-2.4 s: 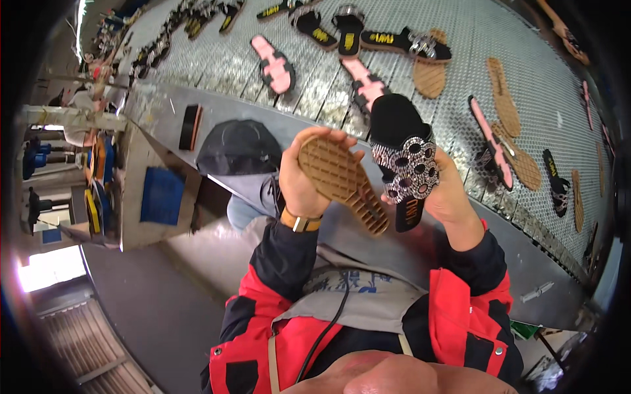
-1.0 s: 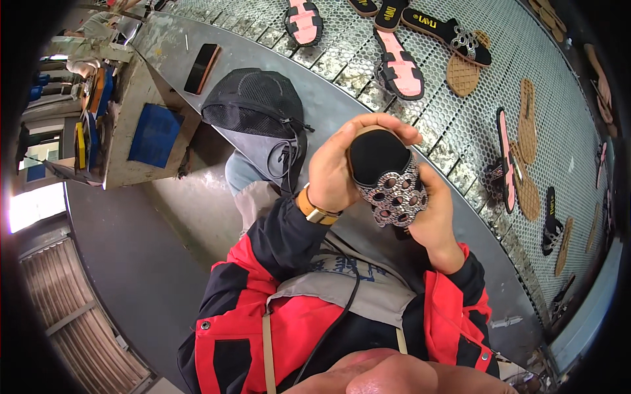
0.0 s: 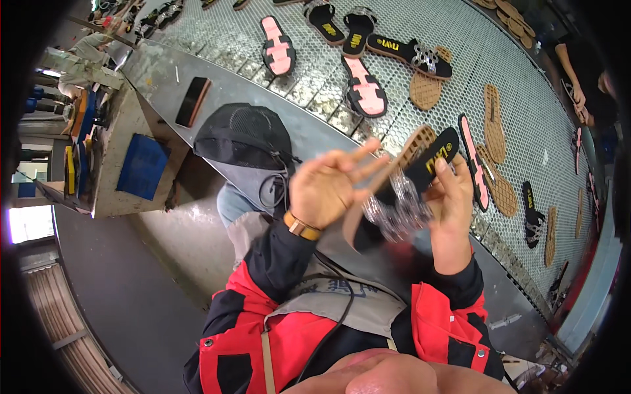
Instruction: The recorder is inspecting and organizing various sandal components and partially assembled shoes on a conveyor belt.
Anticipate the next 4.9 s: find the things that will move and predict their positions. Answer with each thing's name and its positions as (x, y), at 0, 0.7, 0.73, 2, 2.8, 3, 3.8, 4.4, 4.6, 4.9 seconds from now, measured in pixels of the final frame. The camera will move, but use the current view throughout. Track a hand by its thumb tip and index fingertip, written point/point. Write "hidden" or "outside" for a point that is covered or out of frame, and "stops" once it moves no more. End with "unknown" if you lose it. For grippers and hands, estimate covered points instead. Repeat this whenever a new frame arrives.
black rhinestone sandal upper: (406, 192) (379, 196) (378, 194) (388, 191) (430, 127) (411, 102) stops
black rhinestone sandal upper with pink underside: (277, 46) (277, 46) (277, 46) (277, 46) (277, 46) (277, 46) (288, 42) (270, 47) (286, 29) (515, 159)
tan rubber sole: (427, 87) (427, 87) (427, 87) (427, 87) (427, 87) (427, 87) (458, 89) (486, 182) (420, 255) (443, 260)
black rhinestone sandal with tan sole: (408, 55) (408, 55) (408, 55) (408, 55) (408, 55) (408, 55) (447, 59) (439, 63) stops
left hand: (325, 154)/(361, 149) (355, 151)/(371, 160) (355, 150)/(371, 160) (353, 159)/(379, 153) (325, 91)/(319, 76) (287, 57)/(277, 52) (290, 53)/(291, 56) (288, 42)/(285, 44) (296, 28)/(298, 26) (446, 153)/(441, 143)
right hand: (437, 164)/(443, 152) (381, 221)/(396, 185) (381, 220)/(397, 185) (388, 258)/(384, 246) (442, 78)/(432, 90) (431, 68)/(435, 69) (436, 74)/(445, 81) (498, 220)/(500, 178) (459, 245)/(446, 222) (491, 218)/(506, 209)

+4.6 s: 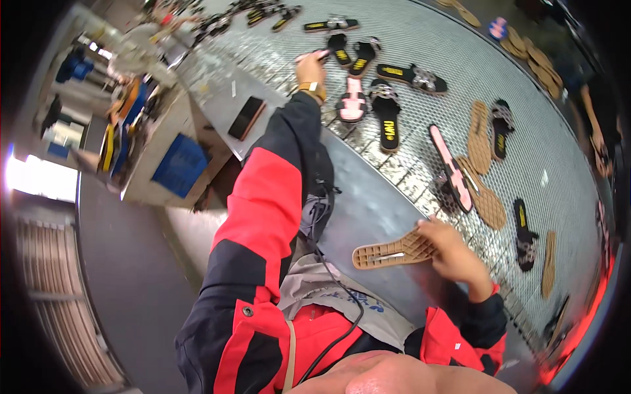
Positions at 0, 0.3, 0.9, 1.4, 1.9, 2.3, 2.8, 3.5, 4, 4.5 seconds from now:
black rhinestone sandal upper with pink underside: (314, 56) (460, 147) (514, 232) (451, 246) (419, 257) (426, 262) (427, 280) (435, 291) (435, 304) (451, 298)
tan rubber sole: (396, 252) (410, 254) (420, 250) (393, 228) (388, 203) (393, 208) hidden hidden hidden (421, 232)
left hand: (324, 55)/(327, 54) (412, 150)/(411, 144) (437, 237)/(440, 219) (378, 171)/(405, 178) (383, 196)/(413, 203) (390, 202)/(419, 211) (409, 217)/(433, 221) (421, 227)/(445, 229) (422, 233)/(449, 237) (411, 232)/(454, 227)
right hand: (442, 257)/(429, 229) (466, 222)/(475, 207) (509, 241)/(526, 228) (450, 251)/(464, 223) (415, 260)/(415, 242) (418, 265)/(421, 247) (430, 266)/(429, 251) (436, 268)/(437, 254) (442, 278)/(443, 262) (435, 283)/(443, 262)

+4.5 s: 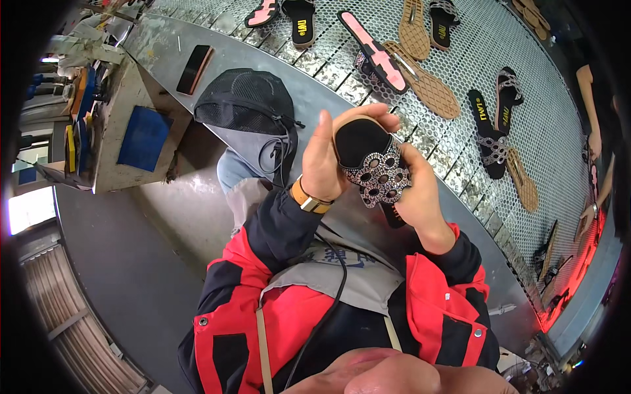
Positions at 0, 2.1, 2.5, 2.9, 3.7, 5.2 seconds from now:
black rhinestone sandal upper with pink underside: (375, 169) (375, 162) (369, 161) (380, 170) (361, 180) hidden
tan rubber sole: (347, 120) hidden (353, 136) (361, 153) (373, 110) hidden
black rhinestone sandal upper with pink underside: (262, 13) (262, 13) (262, 13) (262, 13) (262, 13) (224, 66)
tan rubber sole: (413, 26) (413, 26) (413, 26) (413, 26) (413, 26) (442, 182)
left hand: (319, 107)/(380, 106) (364, 128)/(383, 136) (342, 122)/(376, 133) (387, 145)/(392, 139) (347, 132)/(360, 119) (184, 29)/(177, 18)
right hand: (374, 175)/(380, 152) (397, 189)/(413, 168) (383, 193)/(401, 167) (387, 196)/(402, 168) (391, 141)/(394, 150) (477, 189)/(467, 142)

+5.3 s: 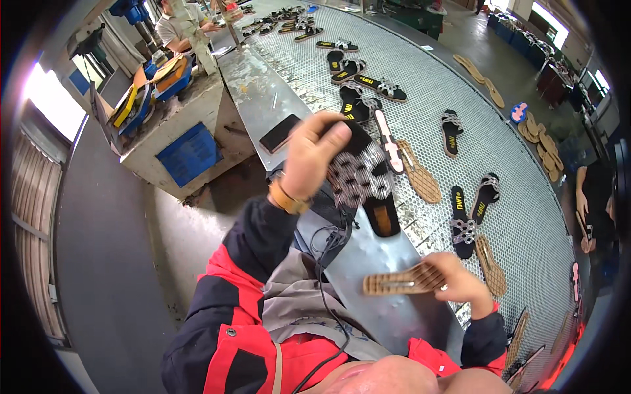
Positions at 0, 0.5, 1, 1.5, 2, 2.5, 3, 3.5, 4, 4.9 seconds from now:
black rhinestone sandal upper with pink underside: (361, 177) (445, 275) (450, 272) (444, 267) (420, 279) (402, 282) (401, 289) (404, 296) (410, 303) (436, 294)
tan rubber sole: (406, 281) (398, 290) (401, 301) (400, 277) (394, 277) (399, 258) (404, 248) (414, 258) (416, 273) (464, 281)
left hand: (350, 131)/(351, 125) (439, 225)/(438, 224) (427, 263)/(432, 254) (401, 221)/(415, 220) (389, 219)/(413, 226) (389, 227)/(414, 233) (396, 235)/(420, 246) (405, 248)/(428, 259) (414, 261)/(442, 270) (408, 251)/(427, 265)
right hand: (437, 289)/(425, 260) (448, 281)/(453, 260) (445, 286)/(459, 258) (435, 290)/(447, 259) (418, 289)/(423, 267) (413, 287)/(414, 274) (407, 299)/(410, 285) (412, 306)/(415, 290) (417, 314)/(422, 298) (478, 297)/(483, 275)

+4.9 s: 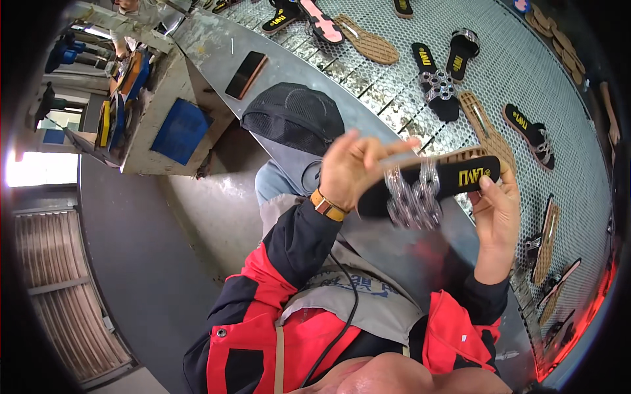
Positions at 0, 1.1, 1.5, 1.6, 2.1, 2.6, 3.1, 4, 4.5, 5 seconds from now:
black rhinestone sandal upper with pink underside: (429, 187) (404, 188) (415, 200) (417, 202) (417, 203) (430, 172) (414, 90) stops
tan rubber sole: (439, 158) (381, 159) (391, 171) (394, 174) (422, 135) hidden hidden hidden hidden hidden
black rhinestone sandal upper with pink underside: (320, 20) (320, 20) (320, 20) (320, 20) (320, 20) (320, 20) (320, 20) (266, 100) (303, 137) (428, 273)
tan rubber sole: (367, 41) (367, 41) (367, 41) (367, 41) (367, 41) (367, 41) (367, 41) (340, 40) (377, 9) (478, 230)
left hand: (362, 131)/(390, 144) (372, 143)/(400, 157) (415, 168)/(420, 169) (419, 173)/(421, 172) (399, 159)/(419, 151) (402, 126)/(405, 118) (327, 56)/(326, 50) (251, 180)/(236, 139) (244, 218)/(236, 174) (394, 223)/(408, 210)
right hand: (477, 186)/(480, 158) (410, 213)/(426, 184) (412, 218)/(429, 189) (413, 221)/(429, 191) (451, 233)/(449, 217) (458, 128)/(448, 145) (375, 40)/(379, 26) (361, 54)/(362, 44) (397, 18)/(392, 19) (495, 182)/(490, 182)

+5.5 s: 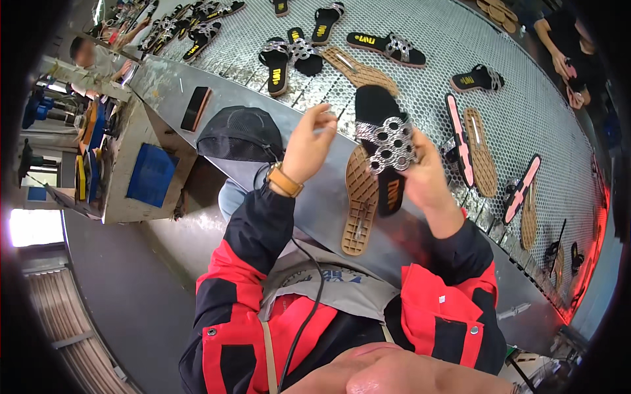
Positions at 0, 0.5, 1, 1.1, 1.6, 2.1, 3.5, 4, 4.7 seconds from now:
black rhinestone sandal upper with pink underside: (385, 150) (396, 154) (373, 186) (374, 187) (375, 197) (381, 199) (413, 231) (401, 206) (426, 233)
tan rubber sole: (360, 200) (360, 181) (338, 145) (339, 146) (348, 155) hidden hidden hidden hidden
left hand: (336, 127)/(325, 104) (351, 126)/(355, 128) (329, 134)/(365, 134) (331, 135)/(364, 137) (334, 152)/(368, 152) (370, 171)/(379, 158) (402, 188)/(433, 186) (372, 149)/(388, 138) (408, 187)/(428, 180)
right hand: (390, 158)/(387, 128) (397, 164)/(397, 130) (381, 194)/(377, 174) (381, 196)/(378, 174) (383, 209)/(383, 185) (388, 212)/(393, 187) (424, 252)/(433, 233) (424, 257)/(420, 216) (434, 229)/(438, 202)

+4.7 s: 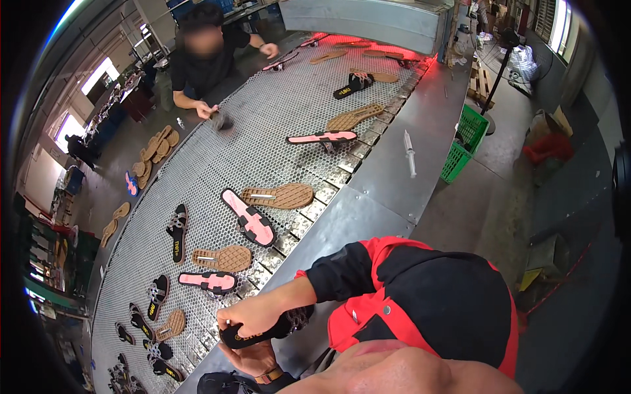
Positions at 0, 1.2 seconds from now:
black rhinestone sandal upper with pink underside: (266, 327) (248, 332)
right hand: (243, 337)/(225, 330) (271, 330)/(251, 318)

